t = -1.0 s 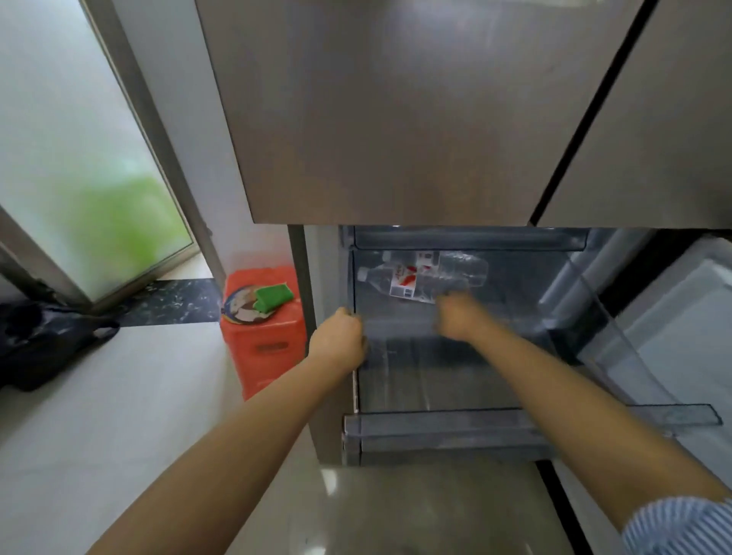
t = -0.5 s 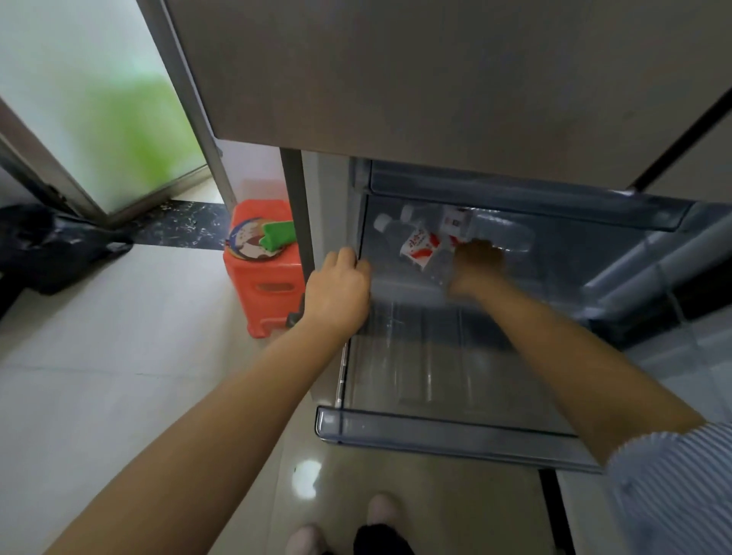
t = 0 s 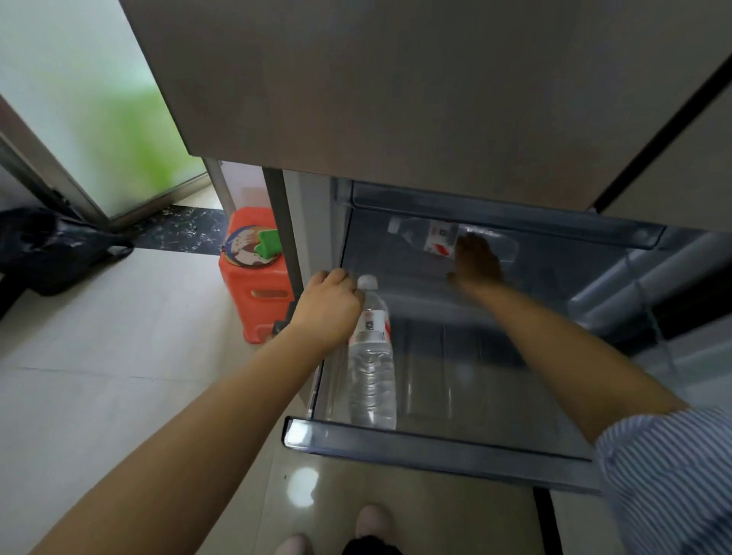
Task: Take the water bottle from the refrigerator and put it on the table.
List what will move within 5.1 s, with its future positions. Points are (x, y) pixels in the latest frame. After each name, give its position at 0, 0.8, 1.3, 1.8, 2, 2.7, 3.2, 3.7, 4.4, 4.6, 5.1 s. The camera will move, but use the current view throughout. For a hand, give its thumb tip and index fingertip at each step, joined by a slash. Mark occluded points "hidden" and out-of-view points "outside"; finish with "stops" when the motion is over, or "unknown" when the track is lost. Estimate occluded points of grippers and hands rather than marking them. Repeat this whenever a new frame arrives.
clear water bottle with red label: (372, 357) (371, 365) (369, 356) (378, 393) (232, 543) hidden hidden hidden hidden hidden hidden
clear water bottle with red label: (455, 241) (491, 369) (503, 383) (511, 407) (481, 519) hidden hidden hidden hidden hidden hidden
left hand: (349, 302)/(352, 289) (386, 306)/(376, 288) (395, 294)/(394, 296) (397, 327)/(382, 302) (207, 308)/(186, 274) unknown
right hand: (449, 277)/(459, 241) (483, 384)/(475, 367) (444, 351)/(447, 329) (465, 333)/(493, 335) (423, 347)/(492, 343) unknown

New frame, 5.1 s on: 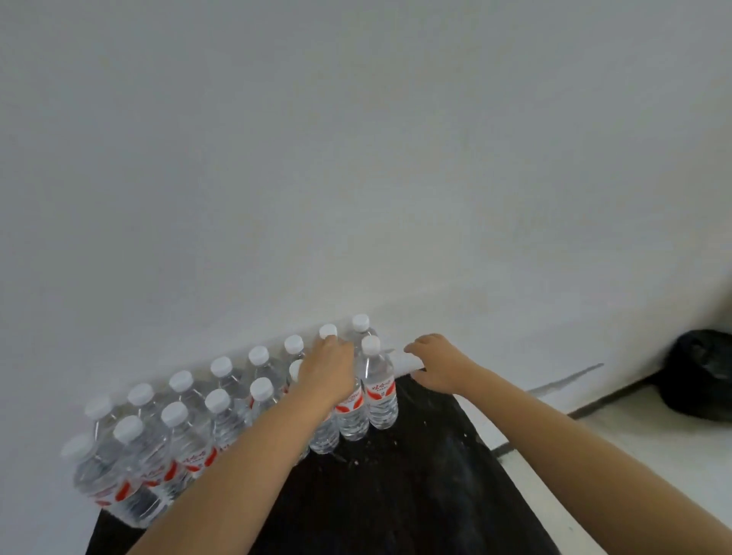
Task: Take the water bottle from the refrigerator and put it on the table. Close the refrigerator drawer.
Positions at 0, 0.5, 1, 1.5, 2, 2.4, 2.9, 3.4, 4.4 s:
left hand: (346, 367)/(353, 353) outside unknown

